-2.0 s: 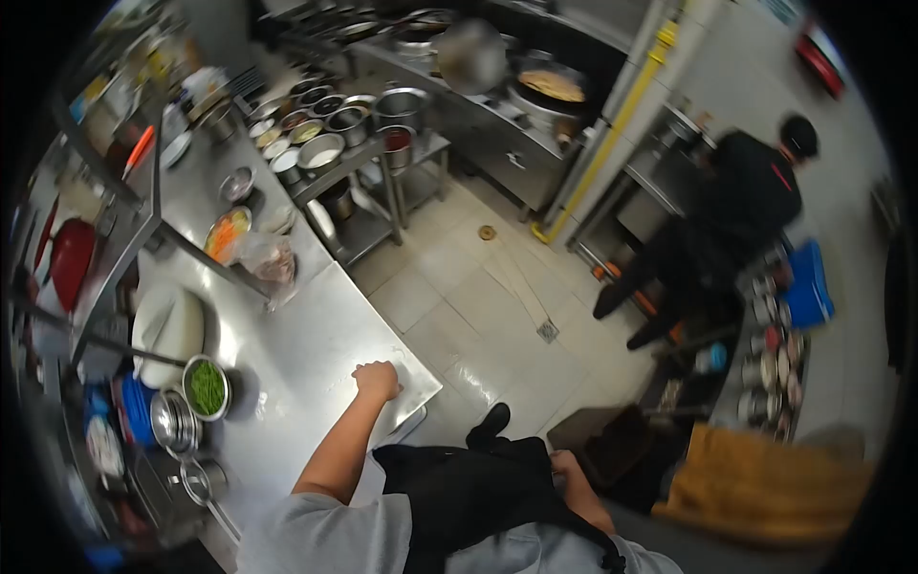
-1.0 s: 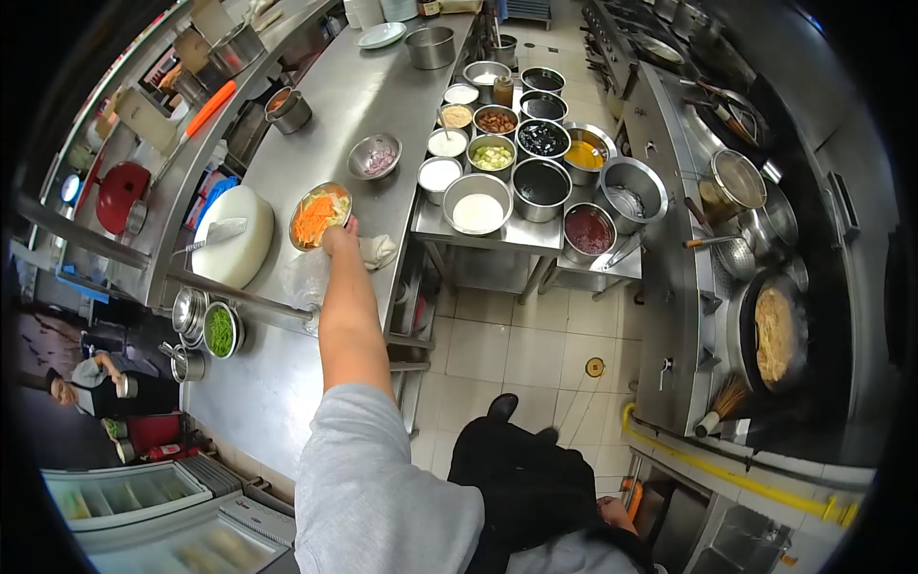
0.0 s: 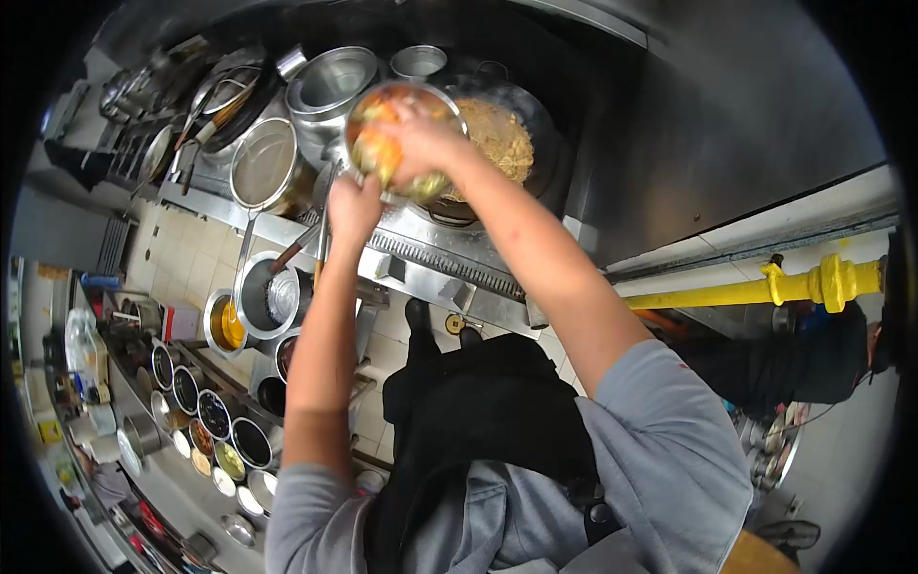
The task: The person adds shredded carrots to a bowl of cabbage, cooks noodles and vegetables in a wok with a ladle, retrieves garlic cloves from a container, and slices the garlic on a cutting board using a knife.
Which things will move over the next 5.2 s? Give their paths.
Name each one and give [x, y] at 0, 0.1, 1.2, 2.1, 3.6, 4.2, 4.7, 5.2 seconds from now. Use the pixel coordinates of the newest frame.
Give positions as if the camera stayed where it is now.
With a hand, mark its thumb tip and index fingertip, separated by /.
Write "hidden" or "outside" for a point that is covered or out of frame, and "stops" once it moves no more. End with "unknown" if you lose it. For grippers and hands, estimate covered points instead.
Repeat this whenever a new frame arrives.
steel mixing bowl: [406, 139] [437, 102] [455, 53] [231, 515] outside hidden hidden hidden
white folded cloth: [308, 554] [308, 554] [308, 554] [308, 554] [308, 554] [307, 552] [306, 550] [301, 479]
left hand: [373, 179]/[367, 192] [411, 123]/[400, 128] [416, 64]/[412, 66] [260, 500]/[261, 498] outside [287, 552]/[289, 549] [301, 550]/[304, 545] [305, 467]/[308, 455]
right hand: [399, 180]/[367, 127] [419, 130]/[407, 85] [456, 71]/[463, 58] [313, 461]/[314, 455] [351, 526]/[351, 516] [410, 445]/[422, 436] [393, 311]/[405, 312] [312, 238]/[315, 250]

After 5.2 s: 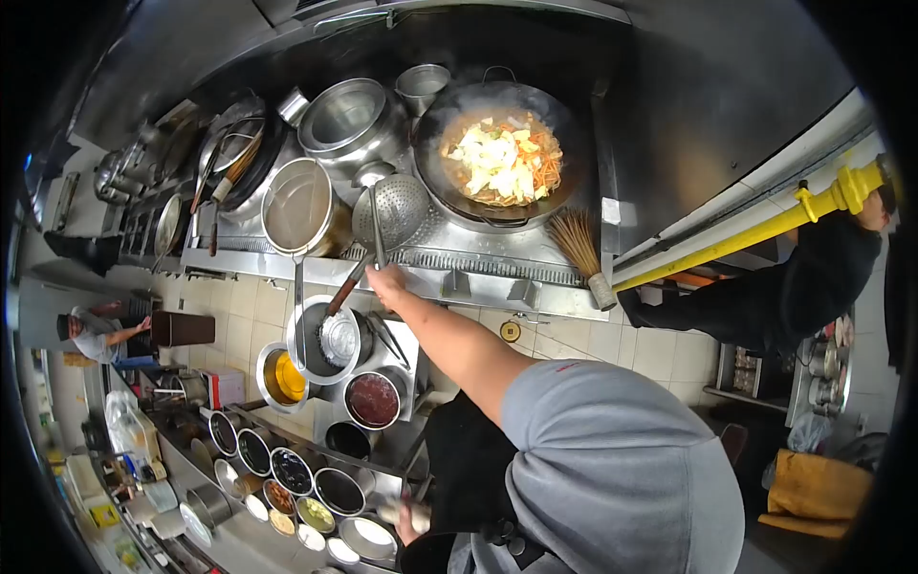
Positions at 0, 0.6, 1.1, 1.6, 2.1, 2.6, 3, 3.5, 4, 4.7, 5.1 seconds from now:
white folded cloth: [406, 515] [436, 292] [502, 244] [509, 236] [507, 235] [501, 279] [508, 255] [504, 283] [507, 234] [475, 284] [466, 287]
long steel ladle: [376, 222] [532, 181] [530, 195] [568, 224] [550, 211] [540, 207] [552, 244] [547, 220] [560, 199] [525, 171] [549, 182]
left hand: [412, 502]/[409, 489] [440, 280]/[441, 272] [496, 216]/[505, 223] [505, 214]/[514, 217] [497, 216]/[500, 218] [496, 265]/[496, 259] [496, 229]/[502, 231] [498, 268]/[498, 259] [498, 214]/[502, 218] [474, 267]/[474, 261] [467, 275]/[469, 268]
right hand: [368, 270]/[373, 282] [545, 235]/[545, 238] [559, 243]/[558, 248] [638, 259]/[643, 246] [594, 247]/[601, 240] [571, 266]/[582, 248] [603, 304]/[610, 283] [576, 277]/[585, 262] [587, 291]/[596, 274] [553, 216]/[559, 207] [581, 232]/[586, 222]

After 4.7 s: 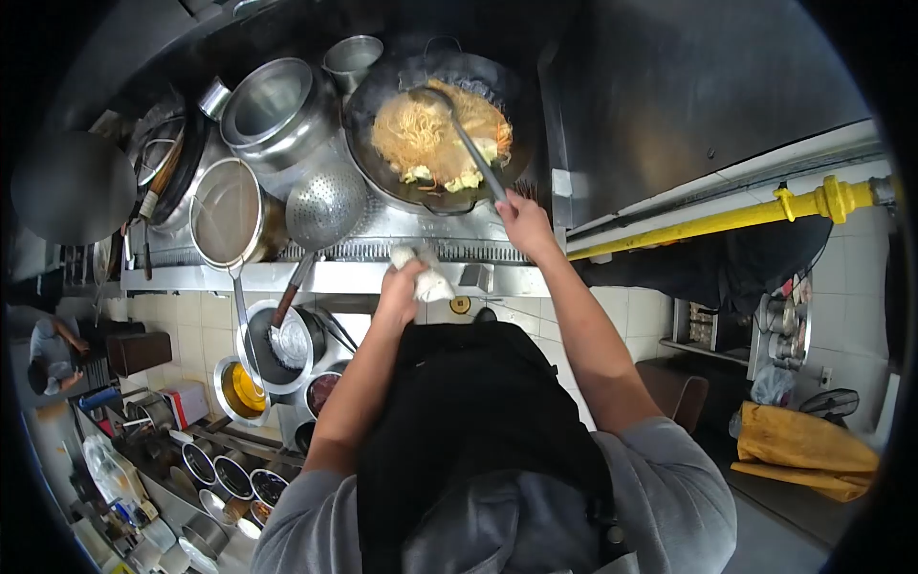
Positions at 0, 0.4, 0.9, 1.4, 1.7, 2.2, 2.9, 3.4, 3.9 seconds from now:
white folded cloth: [425, 277] [415, 281] [418, 273] [430, 264] [454, 220] [456, 230] [458, 245] [451, 250] [450, 217]
long steel ladle: [468, 143] [493, 151] [516, 162] [510, 169] [531, 182] [491, 203] [497, 218] [492, 204] [490, 161]
left hand: [423, 262]/[422, 254] [416, 272]/[417, 262] [422, 262]/[422, 252] [429, 255]/[428, 245] [441, 197]/[452, 198] [439, 207]/[443, 205] [443, 218]/[447, 222] [438, 230]/[443, 233] [440, 197]/[444, 197]
right hand: [506, 201]/[511, 189] [538, 218]/[542, 206] [579, 228]/[583, 209] [573, 222]/[574, 202] [604, 246]/[605, 226] [554, 264]/[557, 246] [563, 278]/[566, 254] [543, 297]/[549, 275] [536, 226]/[541, 204]

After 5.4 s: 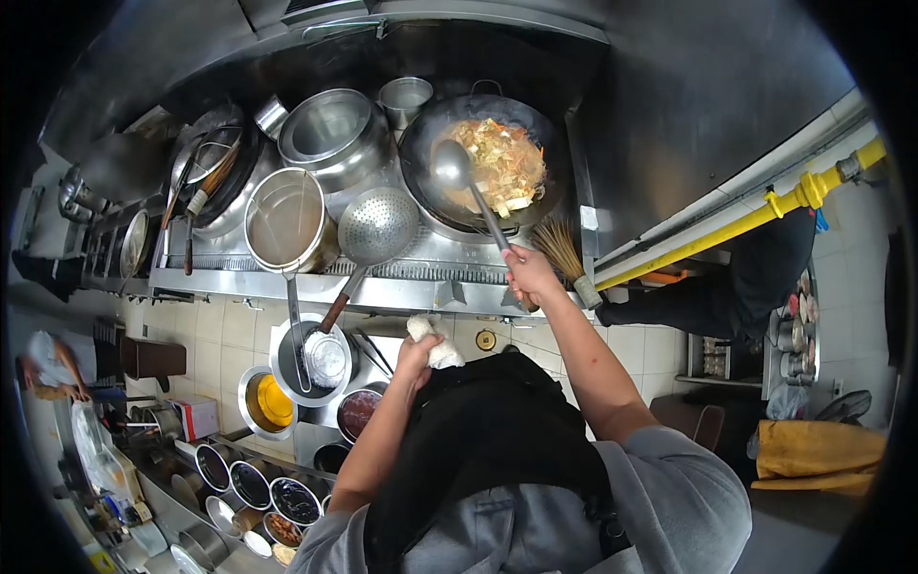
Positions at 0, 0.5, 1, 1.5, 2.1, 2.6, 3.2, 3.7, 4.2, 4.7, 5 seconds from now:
white folded cloth: [438, 346] [440, 345] [448, 315] [458, 333] [492, 260] [502, 241] [455, 343] [463, 415] [487, 465] [495, 326] [494, 243]
long steel ladle: [480, 205] [488, 208] [547, 182] [556, 192] [568, 163] [536, 206] [419, 190] [376, 246] [364, 275] stops
left hand: [439, 336]/[438, 327] [443, 334]/[445, 326] [444, 304]/[447, 298] [458, 324]/[461, 313] [482, 236]/[490, 240] [491, 219]/[495, 223] [456, 328]/[451, 320] [462, 410]/[453, 401] [486, 461]/[479, 451] [482, 313]/[484, 306] [485, 223]/[497, 223]
right hand: [504, 251]/[504, 247] [509, 267]/[513, 255] [549, 236]/[560, 225] [556, 251]/[567, 241] [564, 261]/[569, 263] [543, 279]/[550, 295] [462, 275]/[469, 271] [404, 300]/[415, 284] [530, 325]/[533, 325] [530, 325]/[525, 319] [527, 328]/[526, 325]

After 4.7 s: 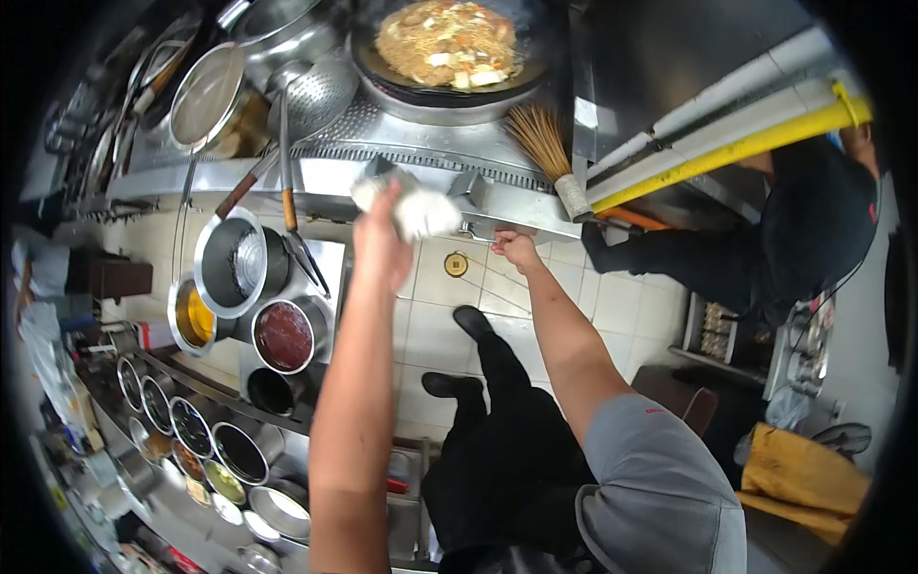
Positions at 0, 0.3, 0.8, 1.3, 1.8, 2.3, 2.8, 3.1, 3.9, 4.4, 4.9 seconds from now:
white folded cloth: [413, 208] [453, 104] [407, 89] [390, 72] [384, 68] [379, 66] [378, 66] [386, 72] outside outside outside
black wok: [452, 37] [458, 37] [445, 35] [458, 30] [461, 30] [467, 32] [472, 34] [481, 40] [463, 58] stops
metal gas valve lever: [480, 237] [478, 238] [476, 238] [479, 235] [481, 237] [485, 238] [487, 239] [486, 238] [521, 422] hidden hidden
left hand: [390, 184]/[400, 178] [424, 77]/[444, 82] [402, 69]/[420, 69] [400, 61]/[419, 58] [393, 55]/[413, 54] [389, 54]/[409, 56] [390, 56]/[406, 57] [399, 60]/[416, 60] [494, 490]/[446, 506] outside outside
right hand: [497, 240]/[492, 234] [492, 245]/[492, 241] [489, 242]/[489, 242] [491, 242]/[488, 239] [492, 242]/[488, 239] [493, 243]/[488, 238] [492, 243]/[489, 238] [490, 239]/[488, 236] [482, 522]/[464, 512] outside outside

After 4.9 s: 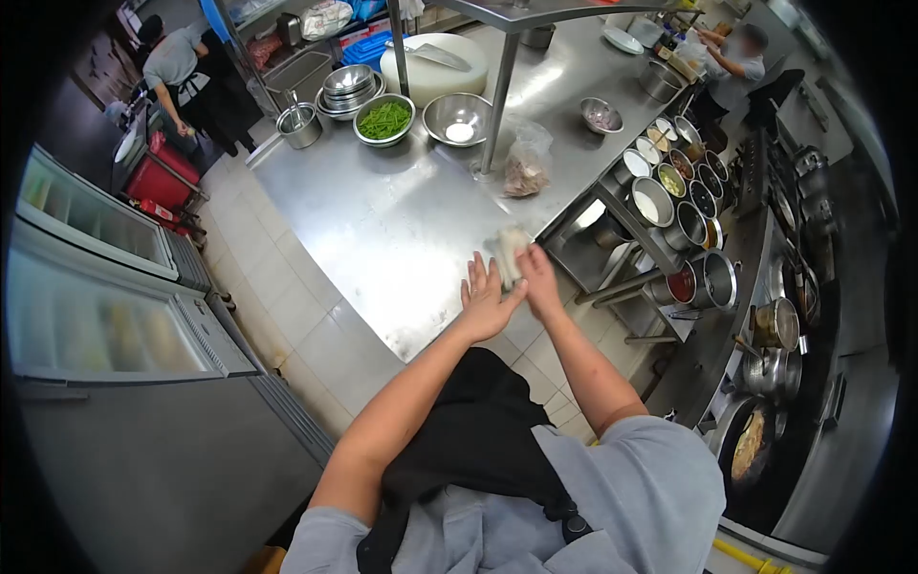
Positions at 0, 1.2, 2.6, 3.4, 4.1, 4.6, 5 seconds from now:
white folded cloth: [511, 255] [231, 121] hidden hidden hidden hidden hidden
left hand: [522, 287]/[486, 262] [183, 194]/[188, 168] outside outside outside stops
right hand: [520, 251]/[515, 245] [209, 173]/[206, 186] outside outside outside stops

